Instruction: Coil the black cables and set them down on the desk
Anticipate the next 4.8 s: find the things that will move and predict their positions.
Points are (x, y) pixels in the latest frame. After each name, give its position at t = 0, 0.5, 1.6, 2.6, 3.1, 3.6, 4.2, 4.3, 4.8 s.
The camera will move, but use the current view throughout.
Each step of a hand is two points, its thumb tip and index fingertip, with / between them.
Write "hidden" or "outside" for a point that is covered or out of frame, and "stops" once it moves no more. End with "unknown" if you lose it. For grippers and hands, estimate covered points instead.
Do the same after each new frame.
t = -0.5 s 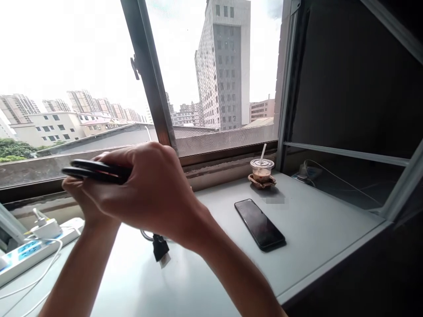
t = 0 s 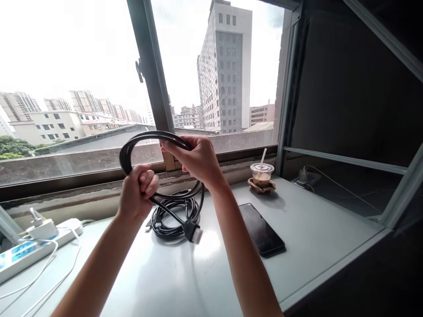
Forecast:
black coiled HDMI cable: (162, 172) (152, 171) (141, 143) (147, 172) (91, 173) (112, 173) (125, 188) (120, 180) (127, 181)
left hand: (154, 167)/(140, 181) (188, 188)/(192, 215) (156, 171)/(174, 182) (125, 175)/(125, 180) outside/(34, 189) (44, 134)/(81, 178) (90, 142)/(100, 179) (77, 140)/(87, 177) (80, 141)/(80, 168)
right hand: (159, 144)/(162, 152) (135, 144)/(152, 164) (129, 126)/(138, 134) (170, 150)/(176, 125) (95, 170)/(139, 171) (86, 167)/(143, 186) (99, 164)/(131, 186) (104, 168)/(127, 172) (143, 155)/(138, 132)

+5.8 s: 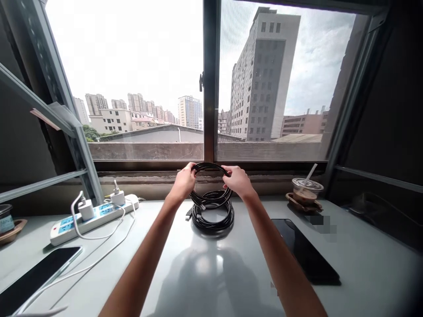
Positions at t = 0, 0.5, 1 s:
black coiled HDMI cable: (211, 185) (212, 203) (211, 205)
left hand: (196, 170)/(199, 167) (200, 196)/(203, 189) (204, 194)/(203, 190)
right hand: (225, 177)/(221, 167) (219, 191)/(221, 188) (222, 193)/(217, 188)

